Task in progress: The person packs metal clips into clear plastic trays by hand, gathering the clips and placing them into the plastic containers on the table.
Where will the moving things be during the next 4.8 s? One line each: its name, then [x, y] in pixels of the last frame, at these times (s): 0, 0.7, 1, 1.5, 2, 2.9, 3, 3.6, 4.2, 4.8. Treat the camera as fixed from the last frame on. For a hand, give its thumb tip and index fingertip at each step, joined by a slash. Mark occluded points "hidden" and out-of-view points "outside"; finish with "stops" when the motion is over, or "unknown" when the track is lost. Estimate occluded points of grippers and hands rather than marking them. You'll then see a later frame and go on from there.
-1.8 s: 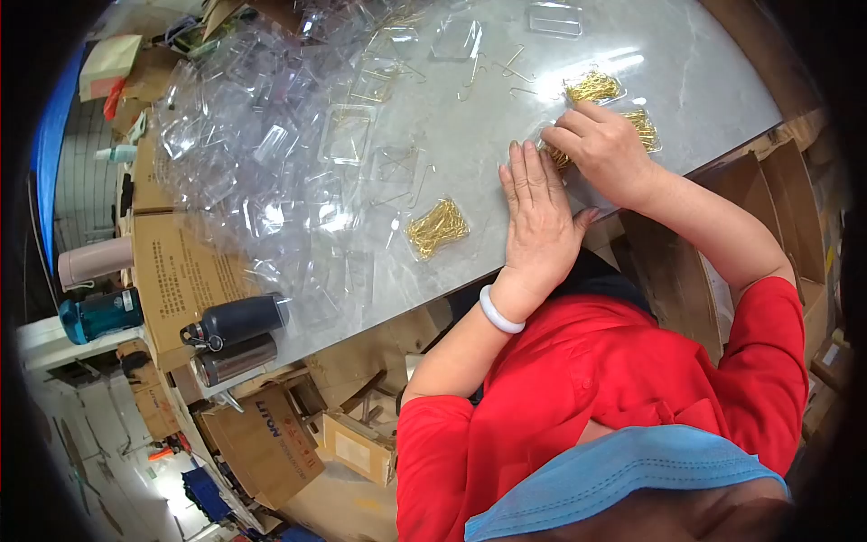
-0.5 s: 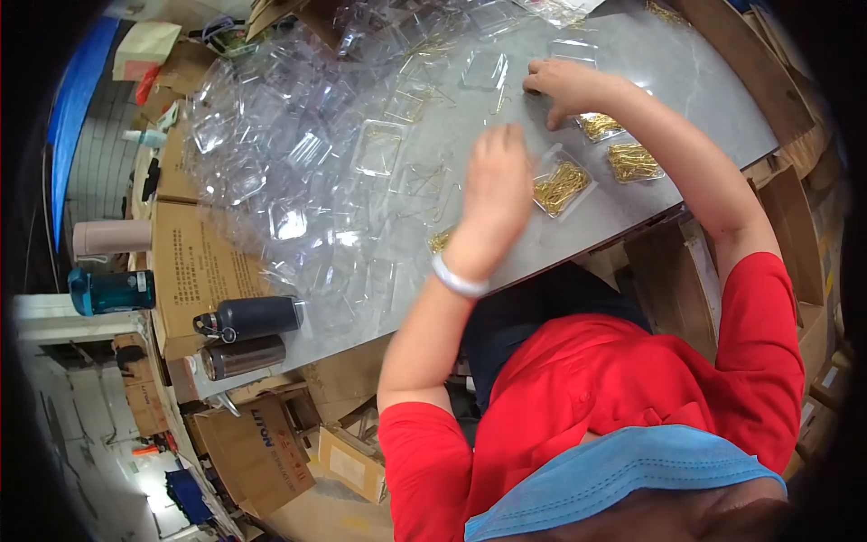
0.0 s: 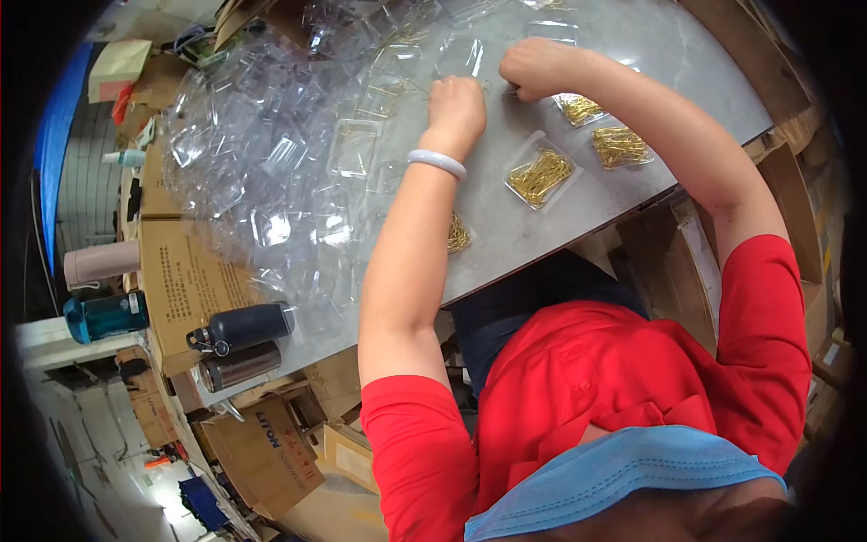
small bunch of gold clips: hidden hidden hidden [377, 138] [331, 172] [343, 180] [352, 168] [439, 147] hidden hidden
left hand: [469, 101]/[467, 98] [472, 108]/[467, 104] [442, 69]/[452, 75] [356, 130]/[374, 119] [307, 166]/[315, 160] [315, 174]/[325, 167] [331, 159]/[344, 152] [438, 120]/[442, 129] [426, 152]/[419, 154] [429, 202]/[431, 199]
right hand: [527, 88]/[524, 80] [505, 66]/[508, 63] [468, 65]/[476, 76] [373, 121]/[372, 113] [433, 179]/[431, 171] [464, 125]/[462, 113] [474, 119]/[472, 108] [482, 114]/[463, 113] [497, 113]/[495, 107] [513, 113]/[511, 104]

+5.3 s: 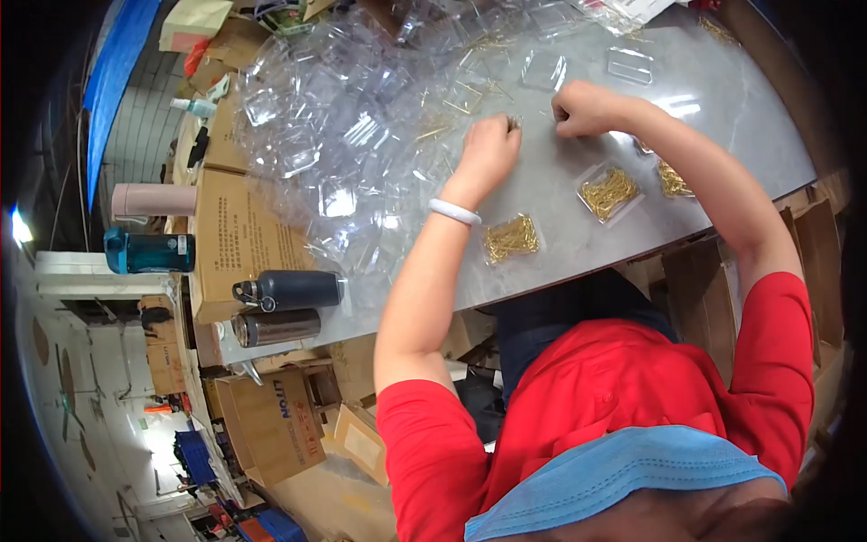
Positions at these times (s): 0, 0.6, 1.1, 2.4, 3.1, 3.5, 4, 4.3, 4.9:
small bunch of gold clips: hidden [527, 125] [557, 133] [621, 99] [623, 88] [632, 90] [661, 115] hidden hidden
left hand: [514, 133]/[509, 136] [525, 111]/[540, 115] [555, 112]/[569, 122] [633, 81]/[639, 95] [619, 80]/[624, 92] [623, 90]/[625, 95] [630, 129]/[627, 109] [665, 172]/[658, 124] [671, 172]/[659, 123]
right hand: [568, 126]/[568, 121] [542, 127]/[542, 119] [563, 108]/[548, 101] [636, 79]/[629, 77] [635, 81]/[638, 84] [641, 79]/[647, 89] [667, 99]/[671, 109] [666, 111]/[669, 114] [672, 112]/[677, 111]

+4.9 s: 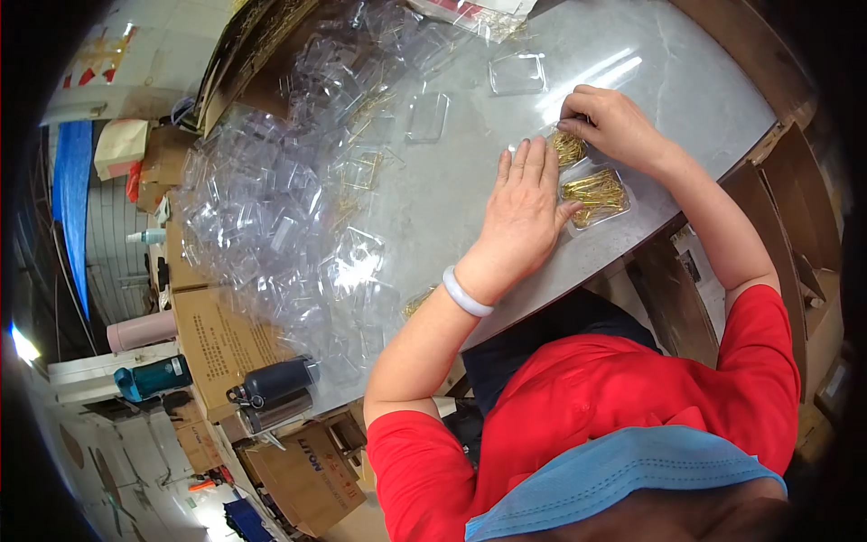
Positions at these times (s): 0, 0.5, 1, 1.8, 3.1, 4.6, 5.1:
clear plastic tray of gold clips: [514, 243] [514, 243] [514, 243] [511, 211] [492, 221] stops
clear plastic tray of gold clips: [565, 146] [558, 153] [543, 166] [569, 108] [584, 100] stops
clear plastic tray of gold clips: [595, 196] [595, 196] [581, 210] hidden hidden hidden [608, 149]
left hand: [575, 202]/[550, 148] [566, 201]/[535, 144] [515, 224]/[463, 174] [535, 246]/[495, 186] [377, 233]/[375, 210] [407, 197]/[388, 166] [370, 186]/[354, 168]
right hand: [567, 123]/[574, 119] [565, 125]/[568, 118] [560, 186]/[547, 137] [563, 141]/[569, 91] [447, 124]/[420, 122] [409, 143]/[398, 122] [468, 167]/[450, 150]

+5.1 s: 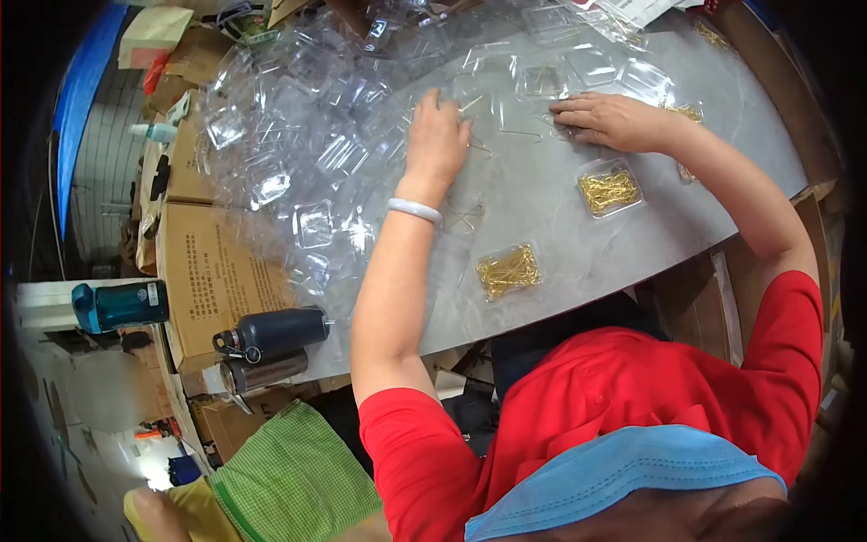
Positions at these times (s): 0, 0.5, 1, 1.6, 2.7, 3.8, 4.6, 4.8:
bunch of gold clips: hidden [583, 124] [572, 135] [573, 124] [554, 130] hidden [509, 123] [516, 132]
left hand: [467, 125]/[455, 101] [532, 150]/[535, 126] [564, 150]/[553, 111] [570, 145]/[555, 107] [560, 141]/[552, 127] [508, 116]/[530, 111] [480, 106]/[492, 101] [489, 117]/[504, 112]
right hand: [582, 137]/[563, 117] [569, 71]/[555, 61] [593, 110]/[575, 99] [593, 137]/[572, 101] [572, 134]/[565, 125] [534, 140]/[531, 137] [546, 145]/[543, 136] [551, 136]/[546, 129]

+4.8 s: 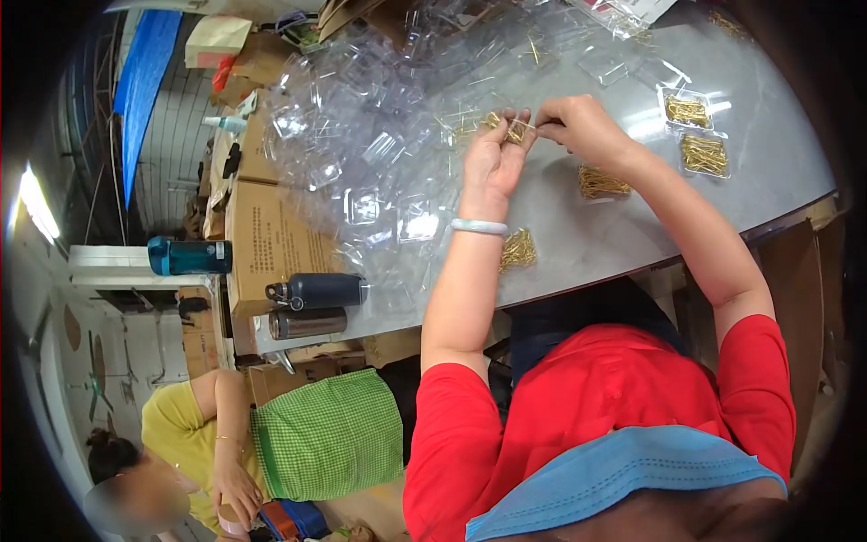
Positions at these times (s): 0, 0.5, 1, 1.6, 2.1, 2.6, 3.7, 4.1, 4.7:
bunch of gold clips: [512, 129] [495, 135] [523, 174] [557, 264] [558, 299] [534, 345] hidden hidden hidden
left hand: [496, 117]/[508, 112] [499, 127]/[504, 119] [528, 177]/[548, 165] [560, 286]/[574, 291] [566, 309]/[578, 303] [526, 347]/[540, 348] [529, 344]/[536, 329] [541, 338]/[548, 347] [576, 359]/[589, 354]
right hand: [541, 131]/[539, 125] [522, 154]/[516, 142] [543, 170]/[523, 130] [553, 272]/[530, 244] [563, 307]/[555, 290] [542, 344]/[530, 324] [522, 330]/[521, 324] [534, 336]/[537, 324] [563, 369]/[562, 352]

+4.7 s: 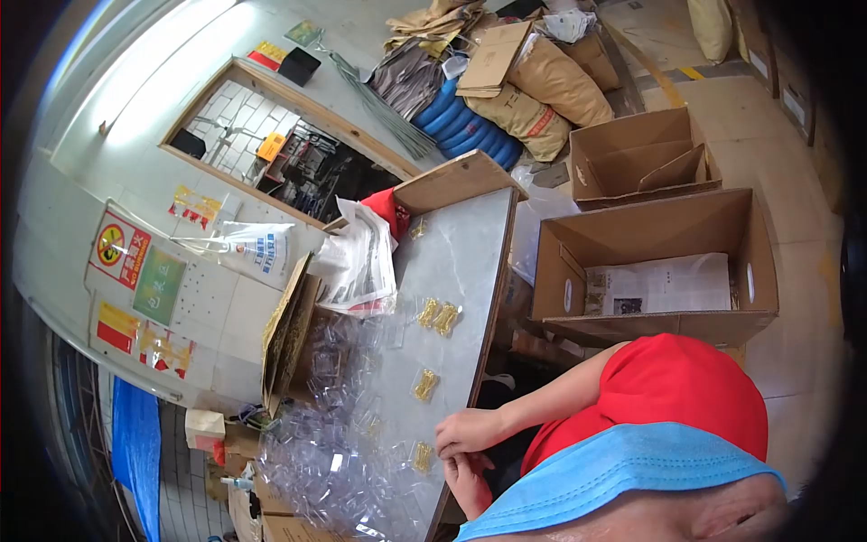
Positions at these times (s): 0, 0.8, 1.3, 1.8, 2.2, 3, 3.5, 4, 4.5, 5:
clear plastic tray of gold clips: [423, 457] [423, 457] [423, 457] [423, 457] [423, 457] [415, 441] [417, 438] [414, 440] [414, 436] [407, 439]
bunch of gold clips: hidden hidden [461, 434] [453, 411] [444, 420] [415, 410] [406, 429] [410, 430] [404, 422] [371, 429]
left hand: [454, 449]/[464, 442] [460, 446]/[470, 445] [458, 435]/[464, 428] [453, 420]/[456, 412] [440, 431]/[434, 422] [439, 451]/[422, 445] [439, 451]/[422, 445] [438, 449]/[415, 445] [437, 443]/[410, 440] [380, 464]/[373, 461]
right hand: [446, 457]/[447, 455] [456, 447]/[453, 443] [453, 424]/[452, 420] [450, 397]/[450, 397] [443, 405]/[446, 405] [406, 398]/[413, 398] [393, 420]/[400, 416] [397, 423]/[405, 419] [390, 412]/[398, 409] [359, 422]/[362, 417]

